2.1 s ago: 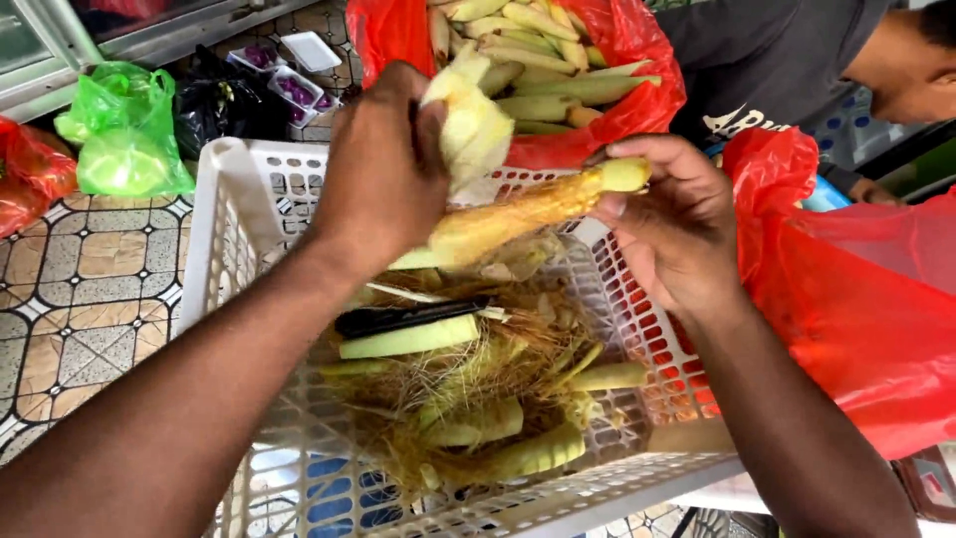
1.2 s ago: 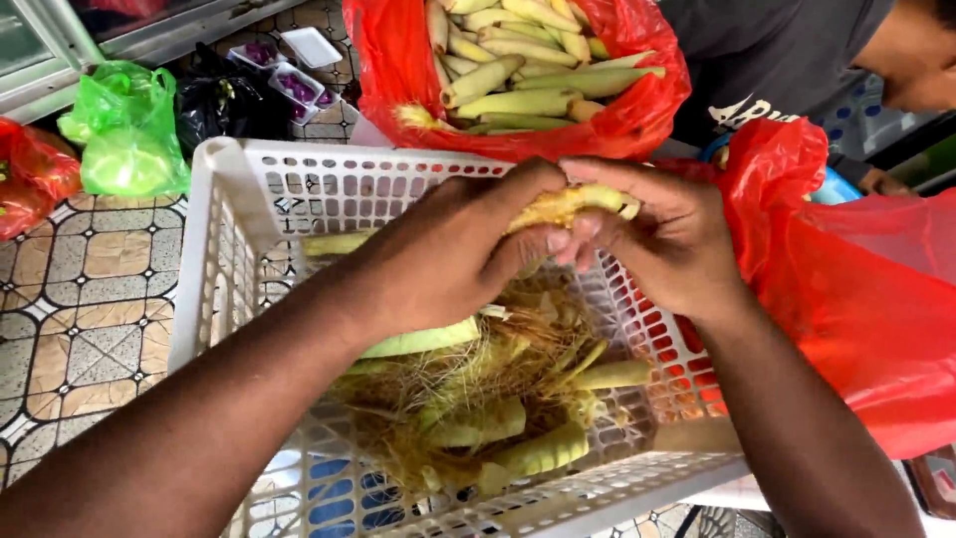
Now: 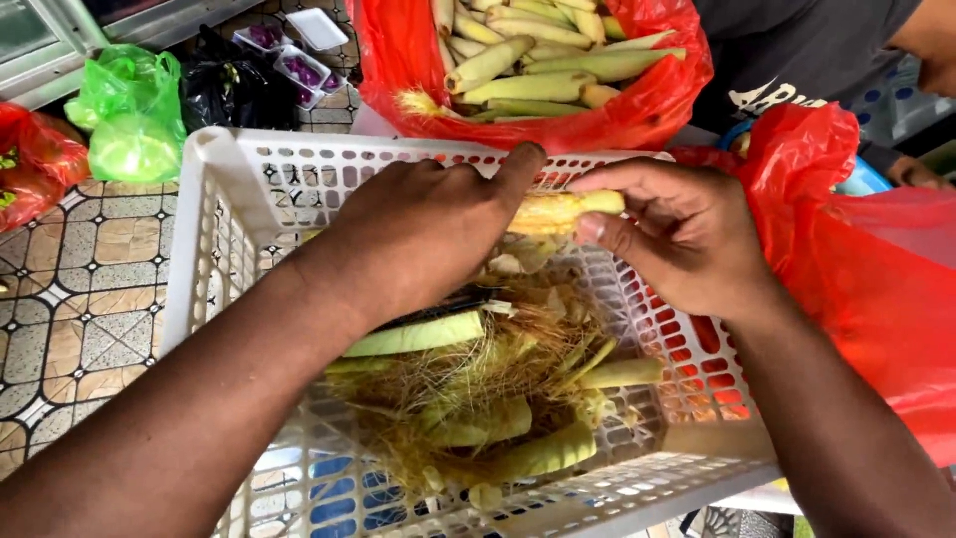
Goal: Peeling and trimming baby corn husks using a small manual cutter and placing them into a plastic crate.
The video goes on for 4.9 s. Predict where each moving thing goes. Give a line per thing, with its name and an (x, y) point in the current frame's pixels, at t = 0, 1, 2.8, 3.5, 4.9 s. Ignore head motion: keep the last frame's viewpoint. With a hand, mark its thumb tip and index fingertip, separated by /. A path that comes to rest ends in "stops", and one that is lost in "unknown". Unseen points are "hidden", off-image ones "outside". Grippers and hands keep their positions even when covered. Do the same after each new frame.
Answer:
peeled baby corn with silk: (541, 214) (584, 184) hidden hidden hidden
left hand: (449, 227)/(526, 144) (611, 247)/(608, 100) unknown
right hand: (582, 229)/(573, 190) (641, 196)/(627, 157) (936, 368)/(949, 364) unknown

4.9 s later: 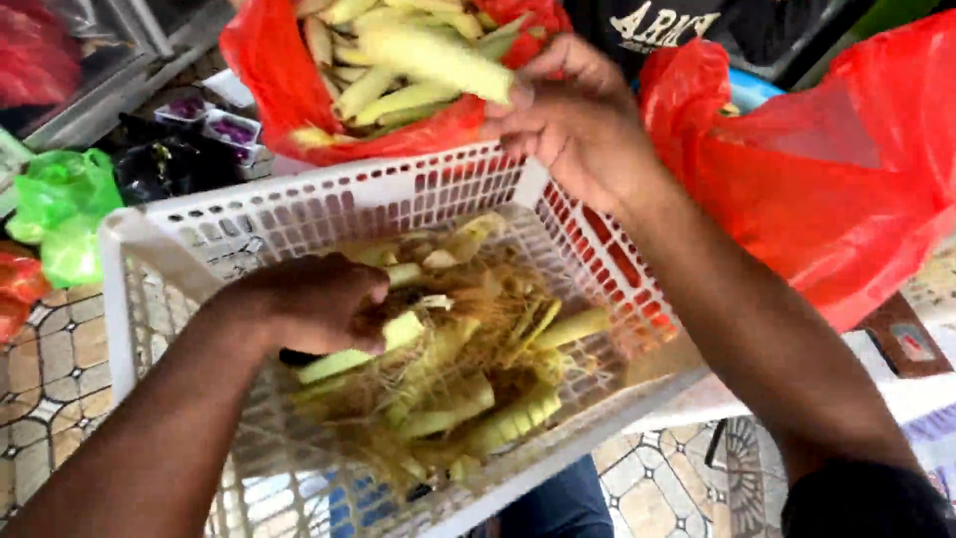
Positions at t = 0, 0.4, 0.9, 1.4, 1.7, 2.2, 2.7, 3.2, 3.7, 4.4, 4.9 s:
pale yellow baby corn ear: (436, 61) (467, 204) (443, 243) (464, 217) (486, 187) (486, 180) (464, 165) (493, 172) (464, 204) (459, 183) (458, 210)
small black cutter: (306, 354) (306, 354) (306, 354) (378, 303) (397, 282) (398, 131) (400, 155) (403, 176) (379, 206) (370, 214) (351, 218)
left hand: (381, 352)/(366, 334) (378, 314)/(382, 306) (367, 342)/(354, 323) (350, 324)/(375, 298) (395, 290)/(382, 258) (381, 163)/(395, 156) (244, 335)/(243, 352) (426, 181)/(444, 140) (389, 198)/(401, 205) (379, 214)/(399, 189) (374, 206)/(393, 204)
right hand: (508, 97)/(524, 94) (463, 222)/(429, 190) (441, 217)/(404, 230) (469, 184)/(424, 188) (493, 147)/(454, 169) (486, 146)/(466, 157) (466, 150)/(452, 169) (495, 133)/(485, 150) (451, 200)/(450, 181) (443, 199)/(464, 173) (459, 202)/(453, 202)

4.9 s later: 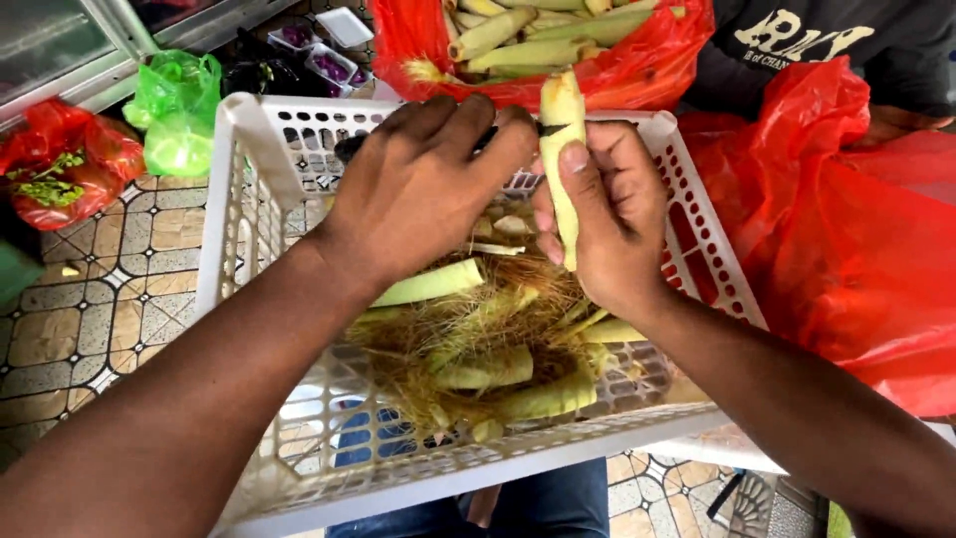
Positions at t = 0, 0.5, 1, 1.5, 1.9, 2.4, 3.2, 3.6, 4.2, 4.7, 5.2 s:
pale yellow baby corn ear: (565, 167) (559, 156) (554, 158) (562, 156) (559, 157) (555, 170) (560, 124) (572, 114) (649, 64) (560, 120) (540, 132)
small black cutter: (466, 139) (458, 133) (457, 138) (459, 143) (459, 145) (451, 127) (512, 122) (513, 143) (435, 245) (381, 315) (381, 315)
left hand: (477, 144)/(501, 144) (482, 138)/(495, 140) (485, 148)/(499, 148) (482, 152)/(503, 149) (487, 152)/(501, 150) (476, 141)/(493, 137) (518, 157)/(521, 107) (511, 185)/(519, 146) (419, 282)/(481, 269) (529, 176)/(523, 154) (491, 133)/(489, 150)
right hand: (571, 158)/(561, 158) (558, 158)/(538, 176) (559, 163)/(547, 172) (524, 176)/(563, 166) (563, 162)/(548, 183) (576, 150)/(527, 177) (567, 140)/(551, 93) (584, 132)/(565, 89) (683, 65)/(670, 24) (558, 141)/(548, 82) (558, 150)/(566, 95)

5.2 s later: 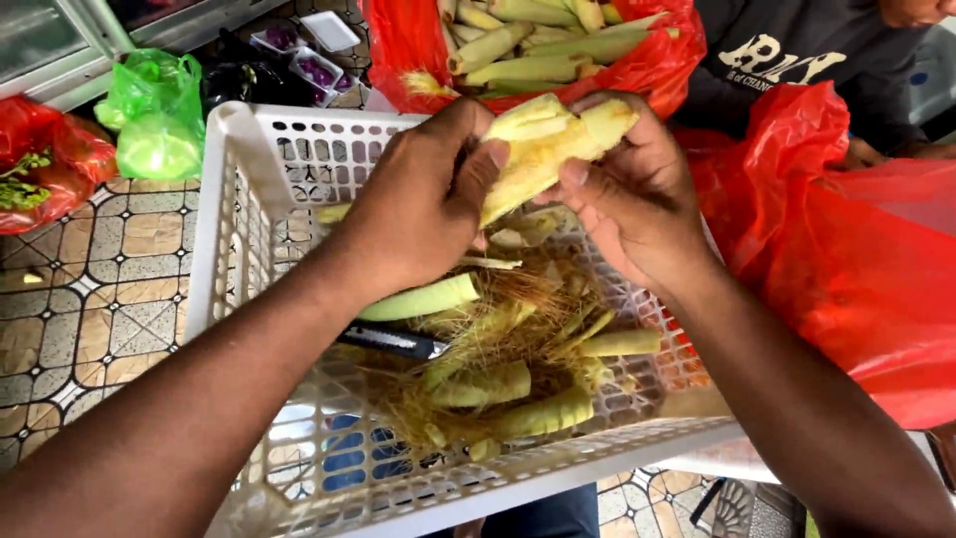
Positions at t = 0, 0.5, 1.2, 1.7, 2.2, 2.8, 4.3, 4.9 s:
pale yellow baby corn ear: (550, 154) (543, 182) (604, 110) (562, 174) (522, 179) (515, 160) (513, 171) (512, 264)
left hand: (500, 154)/(497, 171) (517, 165)/(532, 178) (415, 196)/(460, 159) (583, 214)/(583, 79) (541, 212)/(539, 67) (552, 192)/(529, 28) (512, 184)/(514, 153) (467, 274)/(512, 242)
right hand: (568, 173)/(576, 118) (564, 193)/(573, 141) (676, 110)/(687, 66) (583, 189)/(591, 131) (561, 190)/(562, 143) (570, 182)/(555, 136) (587, 189)/(554, 165) (555, 276)/(516, 242)

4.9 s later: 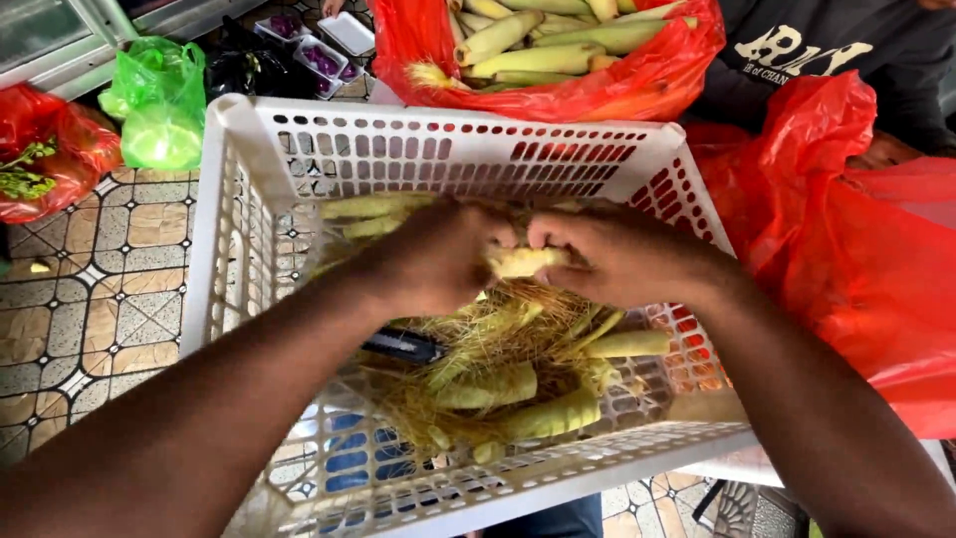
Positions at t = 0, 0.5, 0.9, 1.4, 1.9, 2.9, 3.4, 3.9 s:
small black cutter: (396, 347) (396, 347) (396, 347) (389, 326) (414, 209) (370, 257) (369, 240) (413, 212)
clump of corn husks and silk: (490, 336) (486, 334) (490, 304) (502, 292) (487, 285) (480, 321) stops
left hand: (477, 271)/(523, 239) (426, 350)/(505, 223) (445, 298)/(508, 229) (404, 351)/(433, 287) (412, 234)/(410, 244) (391, 290)/(429, 283) (389, 290)/(413, 295) (368, 256)/(448, 226)
right hand: (567, 275)/(527, 239) (512, 376)/(472, 270) (540, 280)/(498, 245) (559, 241)/(521, 196) (579, 226)/(555, 203) (532, 25)/(513, 2) (502, 1)/outside (526, 3)/outside

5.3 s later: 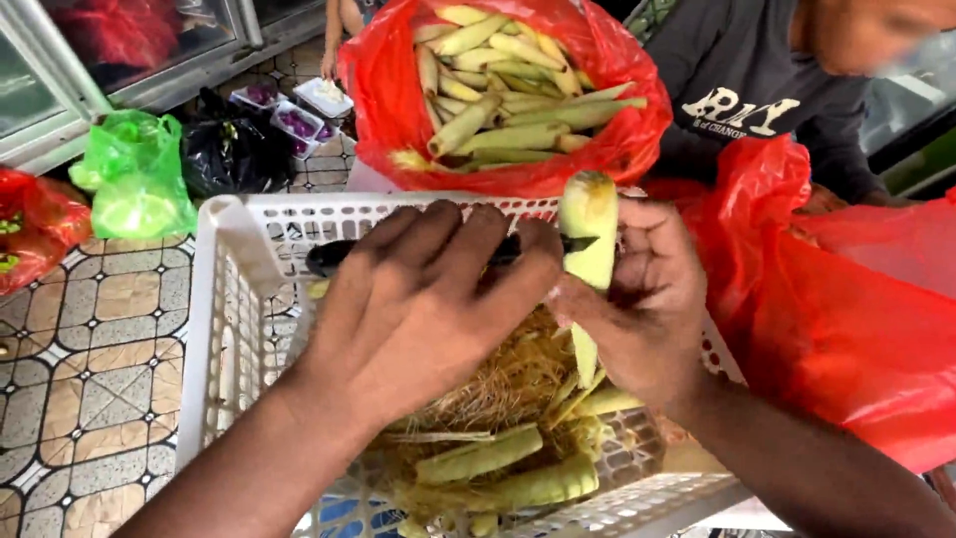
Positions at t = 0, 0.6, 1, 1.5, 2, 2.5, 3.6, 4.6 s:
thick light green baby corn ear: (589, 272) (578, 264) (568, 266) (564, 261) (559, 253) (559, 242) (551, 242) (555, 218)
small black cutter: (448, 250) (448, 241) (440, 237) (438, 239) (440, 236) (432, 234) (438, 234) (490, 223)
left hand: (535, 242)/(532, 242) (486, 239)/(509, 242) (472, 239)/(502, 239) (468, 241)/(497, 236) (483, 238)/(503, 232) (472, 238)/(493, 228) (474, 239)/(488, 236) (502, 258)/(511, 218)
right hand: (555, 284)/(598, 218) (538, 280)/(583, 229) (557, 265)/(549, 233) (555, 255)/(550, 241) (545, 252)/(547, 240) (543, 254)/(548, 239) (525, 258)/(532, 242) (575, 218)/(557, 160)

